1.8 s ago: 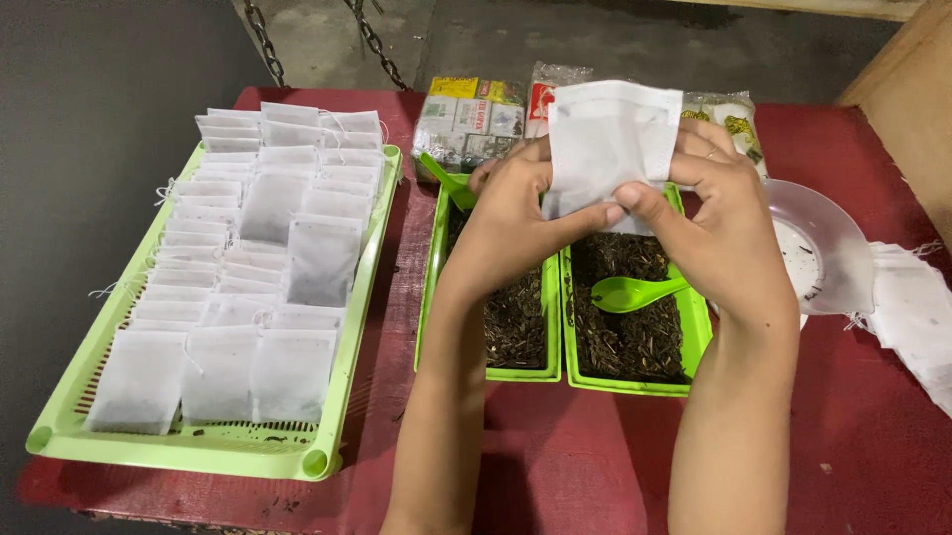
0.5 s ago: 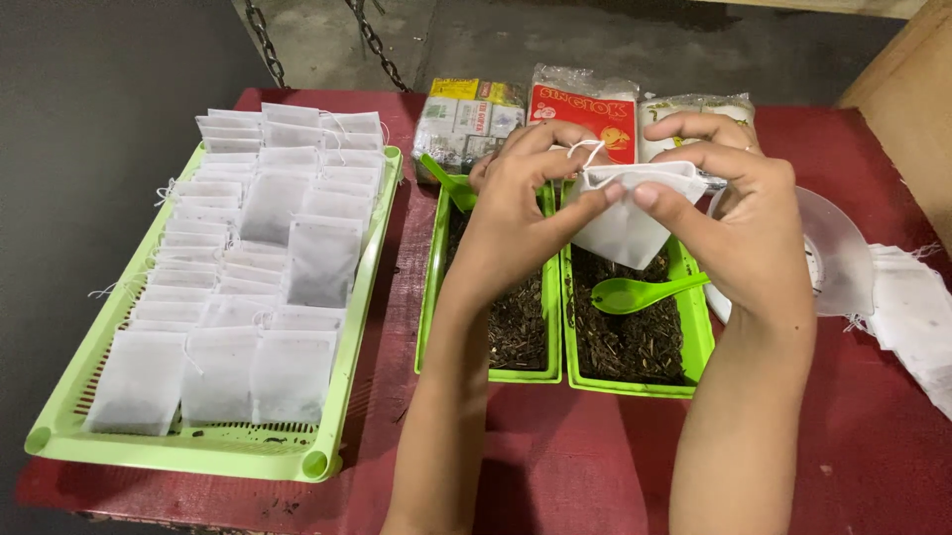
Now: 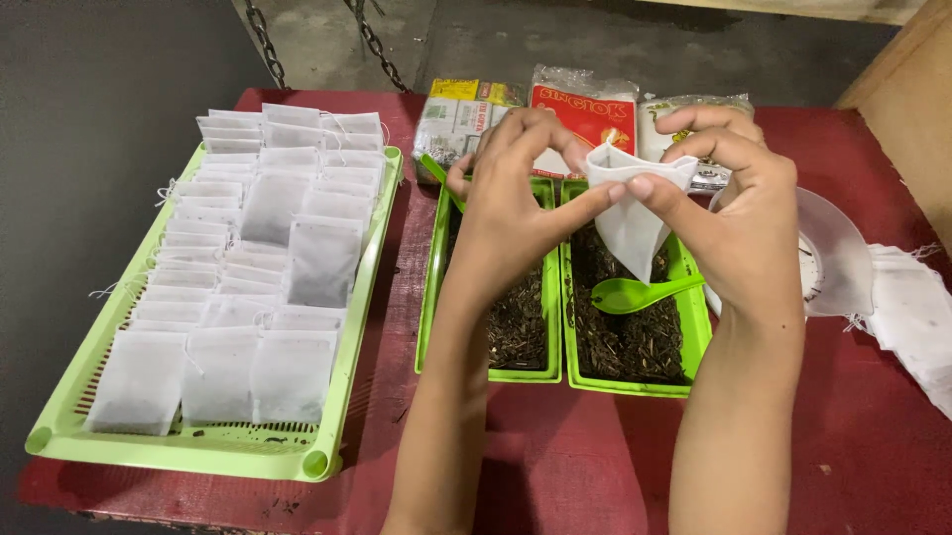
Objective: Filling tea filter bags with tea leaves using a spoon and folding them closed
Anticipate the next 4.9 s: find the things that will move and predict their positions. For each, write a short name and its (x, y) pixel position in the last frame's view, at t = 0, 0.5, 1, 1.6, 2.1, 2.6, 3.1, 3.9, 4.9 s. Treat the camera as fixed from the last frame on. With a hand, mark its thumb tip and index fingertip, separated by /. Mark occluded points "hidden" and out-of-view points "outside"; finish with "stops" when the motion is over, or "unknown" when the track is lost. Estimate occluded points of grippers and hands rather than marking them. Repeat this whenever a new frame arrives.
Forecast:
white drawstring tea filter bag: (635, 205) (618, 205) (612, 220) (610, 215) (616, 199) (596, 183) (577, 174) (582, 176) (587, 184)
green plastic spoon: (640, 293) (640, 293) (640, 293) (640, 293) (640, 293) (640, 293) (644, 293) (646, 228) (640, 296)
left hand: (618, 188)/(579, 174) (599, 175)/(586, 166) (621, 198)/(595, 177) (599, 184)/(584, 172) (631, 252)/(616, 211) (594, 223)/(579, 202) (580, 212)/(567, 192) (585, 210)/(568, 196) (585, 220)/(571, 200)
right hand: (631, 178)/(658, 171) (675, 173)/(640, 147) (634, 187)/(647, 176) (645, 184)/(657, 175) (648, 173)/(648, 158) (672, 215)/(668, 178) (714, 276)/(699, 272) (677, 233)/(649, 225) (647, 250)/(635, 277)

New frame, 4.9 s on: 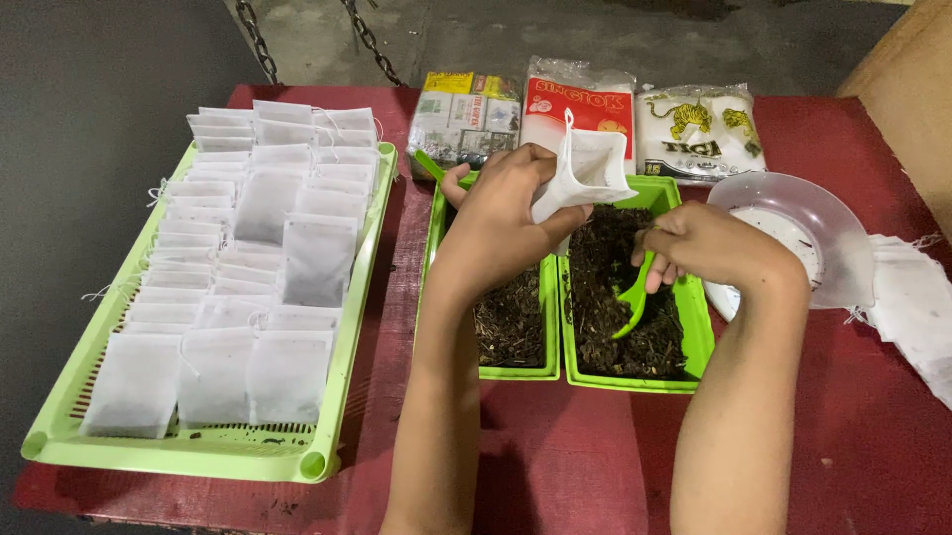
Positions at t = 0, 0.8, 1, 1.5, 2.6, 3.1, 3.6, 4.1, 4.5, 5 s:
white drawstring tea filter bag: (583, 178) (584, 179) (585, 180) (570, 225) (593, 230) (593, 219) (591, 212) (588, 204) (587, 190) (588, 177)
green plastic spoon: (638, 291) (655, 249) (657, 242) (678, 203) (650, 191) (652, 177) (652, 162) (655, 146) (670, 214) (651, 284)
left hand: (582, 215)/(567, 194) (582, 213)/(562, 199) (582, 211)/(562, 203) (524, 248)/(526, 265) (588, 262)/(550, 258) (585, 248)/(557, 244) (586, 239)/(560, 228) (584, 234)/(551, 228) (583, 222)/(549, 216) (586, 205)/(548, 209)
right hand: (645, 244)/(633, 271) (694, 184)/(679, 215) (705, 170)/(685, 207) (771, 147)/(739, 165) (721, 156)/(684, 180) (740, 158)/(702, 179) (749, 168)/(709, 178) (782, 153)/(740, 160) (761, 181)/(721, 176) (683, 212)/(676, 222)

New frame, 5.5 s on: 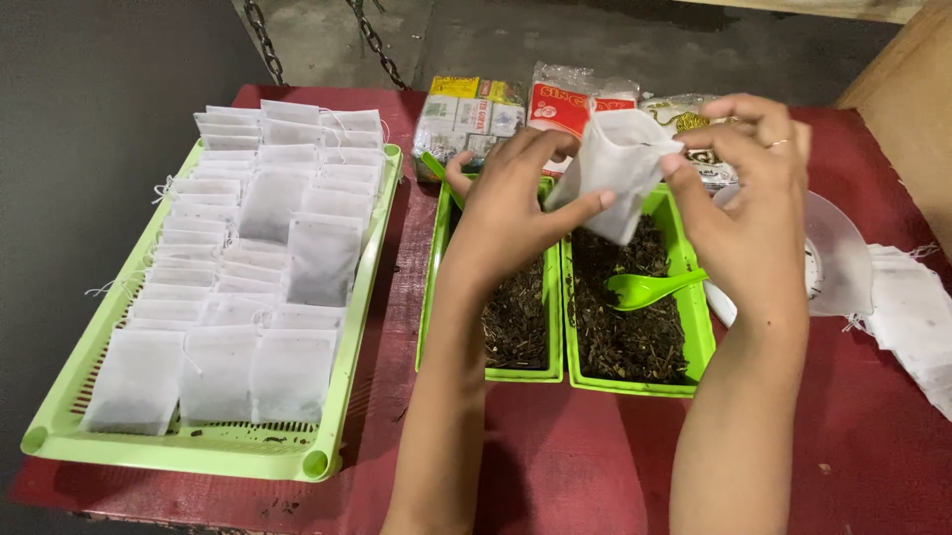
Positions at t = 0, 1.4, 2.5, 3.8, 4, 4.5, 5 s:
white drawstring tea filter bag: (617, 172) (620, 186) (627, 152) (650, 138) (643, 159) (641, 157) (627, 168)
left hand: (608, 196)/(580, 150) (562, 176)/(556, 180) (594, 185)/(565, 194) (606, 198)/(615, 190) (597, 202)/(589, 182) (602, 208)/(602, 190) (603, 231)/(584, 221)
right hand: (664, 154)/(676, 146) (684, 149)/(687, 143) (613, 220)/(613, 177) (609, 219)/(608, 202) (609, 220)/(608, 196) (617, 206)/(621, 187) (632, 178)/(635, 190)

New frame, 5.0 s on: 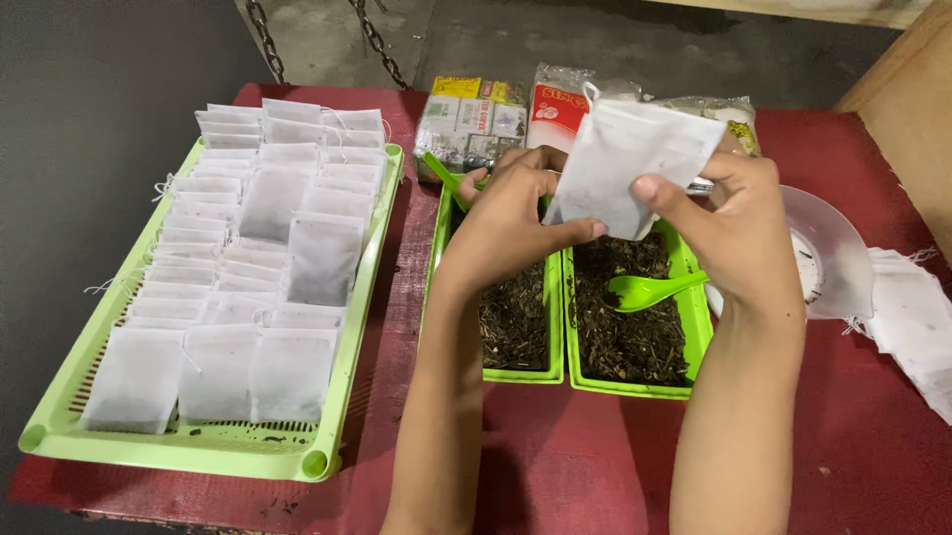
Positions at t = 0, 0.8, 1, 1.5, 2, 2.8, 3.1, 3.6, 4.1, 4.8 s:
white drawstring tea filter bag: (631, 168) (634, 167) (645, 170) (639, 166) (647, 171) (654, 155) (644, 159) (640, 152) (634, 159) (602, 171)
left hand: (607, 231)/(587, 221) (618, 215)/(604, 179) (621, 216)/(605, 182) (606, 183)/(605, 183) (608, 185)/(609, 194) (620, 187)/(615, 190) (608, 186)/(609, 194) (602, 174)/(579, 185) (604, 187)/(599, 185) (591, 188)/(589, 196)
right hand: (636, 178)/(639, 190) (643, 168)/(647, 205) (640, 177)/(650, 149) (626, 192)/(627, 165) (633, 184)/(637, 155) (631, 189)/(635, 169) (633, 179)/(632, 147) (619, 185)/(615, 168) (628, 198)/(655, 143) (624, 189)/(639, 193)

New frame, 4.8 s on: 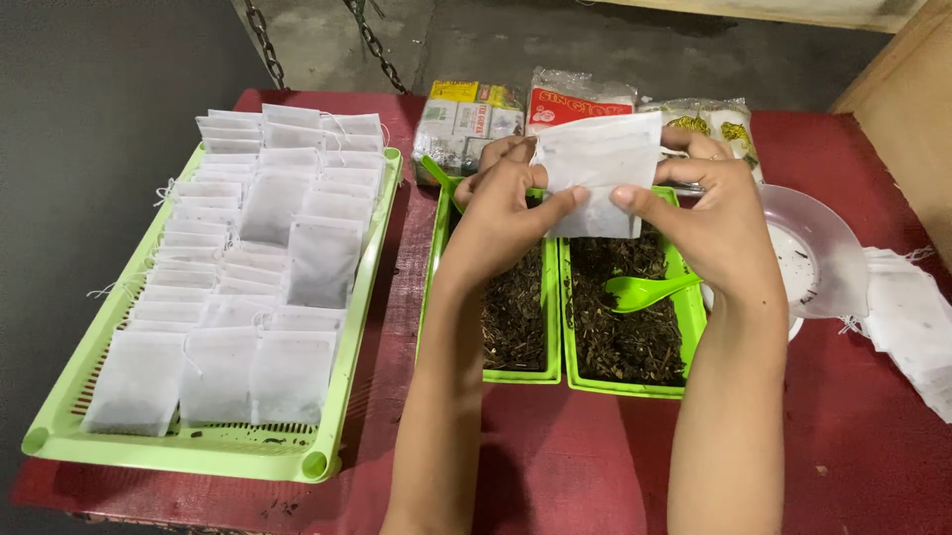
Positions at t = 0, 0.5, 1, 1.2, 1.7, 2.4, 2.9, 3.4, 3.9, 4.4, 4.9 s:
white drawstring tea filter bag: (597, 174) (597, 182) (594, 189) (616, 195) (799, 192) (833, 218) (807, 222) (807, 225) (807, 225) (807, 225) (845, 197)
left hand: (585, 190)/(583, 198) (562, 197)/(539, 197) (560, 201)/(545, 198) (580, 211)/(565, 204) (756, 209)/(743, 198) (778, 215)/(781, 218) (752, 218)/(760, 216) (762, 210)/(763, 210) (777, 192)/(767, 187) (785, 188)/(782, 184) (797, 177)/(796, 169)
right hand: (618, 191)/(633, 195) (621, 192)/(631, 196) (630, 206)/(637, 205) (651, 215)/(657, 216) (844, 224)/(857, 218) (864, 246)/(873, 239) (845, 246)/(846, 238) (897, 249)/(894, 238) (868, 230)/(866, 225) (868, 218)/(870, 208) (906, 203)/(912, 196)

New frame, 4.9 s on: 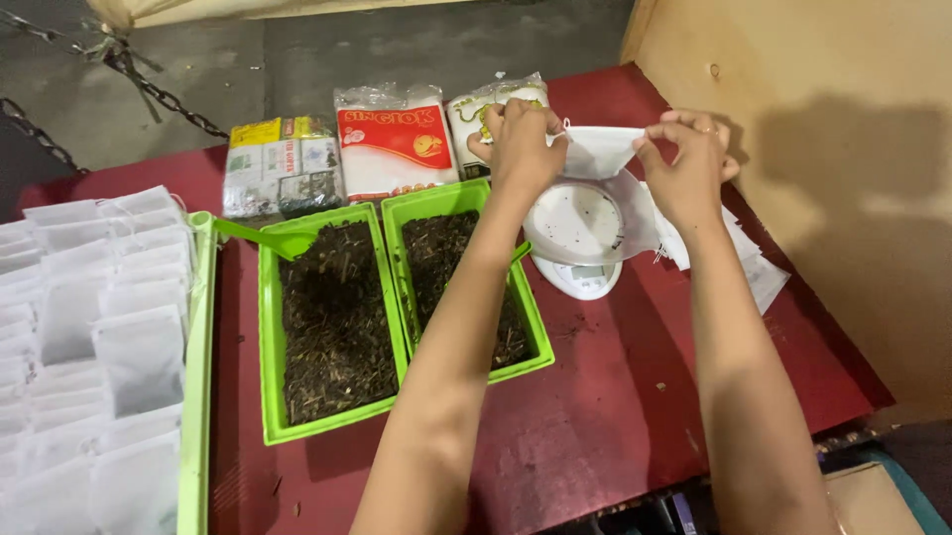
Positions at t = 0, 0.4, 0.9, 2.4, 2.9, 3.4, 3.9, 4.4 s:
white drawstring tea filter bag: (598, 152) (533, 155) (303, 218) (135, 400) (135, 400) (135, 400) (135, 400) hidden
left hand: (562, 143)/(560, 135) (492, 145)/(494, 141) (264, 212)/(256, 205) (61, 362)/(64, 352) (88, 332)/(94, 329) (332, 221)/(335, 222) (603, 193)/(600, 198) (670, 207)/(679, 198)
right hand: (642, 145)/(645, 138) (574, 138)/(573, 139) (344, 188)/(346, 186) (169, 350)/(175, 349) (186, 333)/(198, 327) (416, 227)/(418, 225) (677, 208)/(676, 203) (717, 219)/(719, 207)

